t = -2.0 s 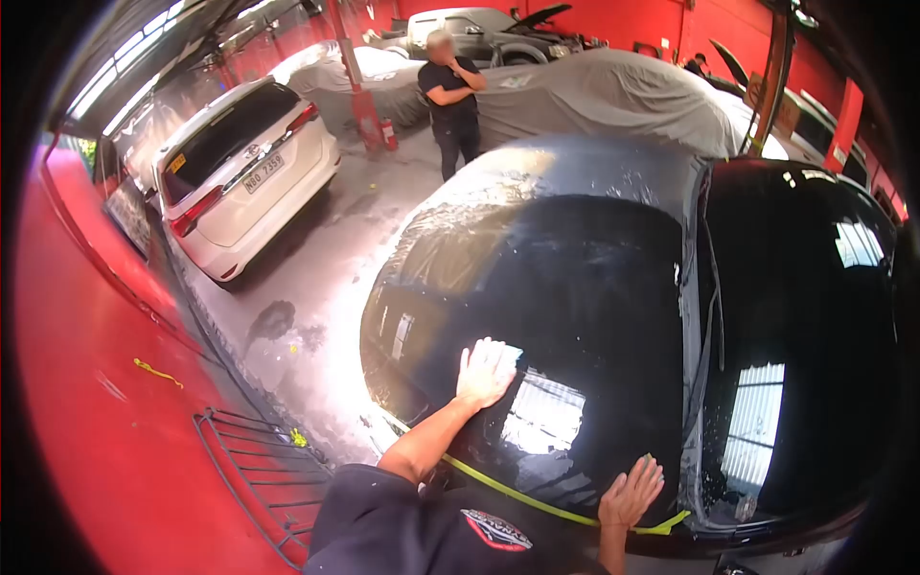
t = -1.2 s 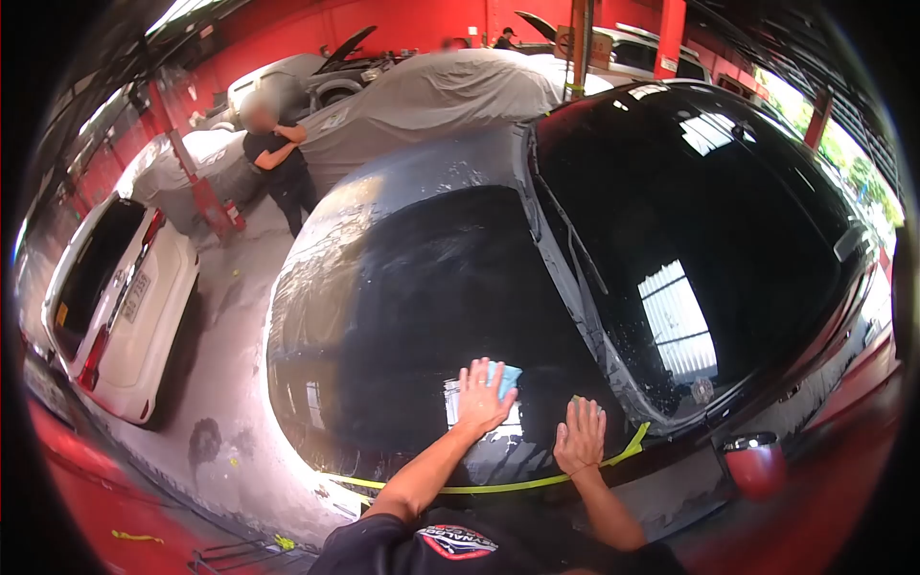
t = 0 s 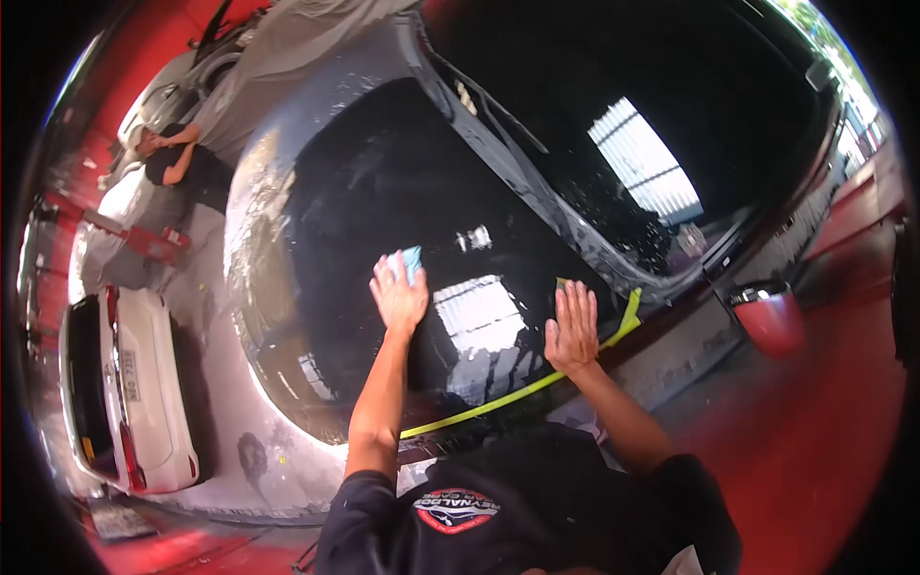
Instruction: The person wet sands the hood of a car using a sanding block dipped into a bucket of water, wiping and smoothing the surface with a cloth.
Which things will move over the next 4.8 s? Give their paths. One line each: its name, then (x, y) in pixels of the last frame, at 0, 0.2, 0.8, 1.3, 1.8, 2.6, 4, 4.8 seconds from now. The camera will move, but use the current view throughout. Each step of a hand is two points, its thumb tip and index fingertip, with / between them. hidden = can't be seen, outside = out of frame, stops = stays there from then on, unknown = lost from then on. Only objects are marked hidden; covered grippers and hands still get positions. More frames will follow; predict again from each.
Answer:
light blue cloth: (407, 266) (532, 258) (346, 348) (343, 347) (337, 352) (347, 360) (615, 417) (582, 470)
dark sanding block: (569, 293) (593, 295) hidden hidden hidden hidden hidden (574, 443)
left hand: (423, 272)/(399, 254) (539, 275)/(526, 243) (352, 354)/(329, 345) (343, 355)/(320, 352) (338, 346)/(304, 346) (353, 355)/(322, 346) (453, 361)/(430, 324) (443, 303)/(413, 275)
right hand: (551, 321)/(561, 288) (572, 313)/(593, 285) (556, 308)/(564, 278) (552, 308)/(560, 278) (554, 312)/(560, 284) (553, 312)/(560, 284) (625, 420)/(617, 411) (587, 469)/(595, 468)

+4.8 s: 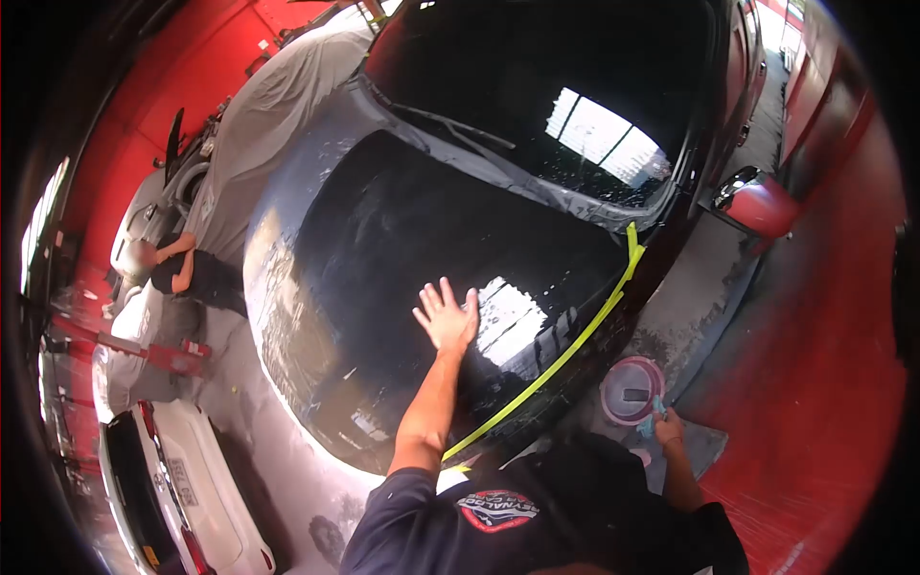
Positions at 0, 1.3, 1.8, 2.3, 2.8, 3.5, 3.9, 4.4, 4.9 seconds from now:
light blue cloth: (653, 418) (618, 392) (685, 358) (439, 276) (438, 251) (356, 152) (389, 199) (400, 270) (399, 270)
dark sanding block: (635, 394) hidden hidden (521, 249) (525, 233) (464, 210) stops
left hand: (472, 293)/(439, 280) (487, 283)/(474, 266) (467, 296)/(454, 278) (457, 295)/(432, 288) (465, 243)/(424, 242) (365, 148)/(351, 148) (399, 200)/(382, 194) (411, 263)/(386, 262) (411, 263)/(386, 261)
right hand: (657, 413)/(664, 410) (626, 382)/(627, 383) (689, 349)/(682, 337) (508, 270)/(502, 238) (505, 260)/(500, 227) (447, 229)/(444, 205) (449, 233)/(444, 205) (448, 230)/(443, 206) (446, 226)/(440, 208)

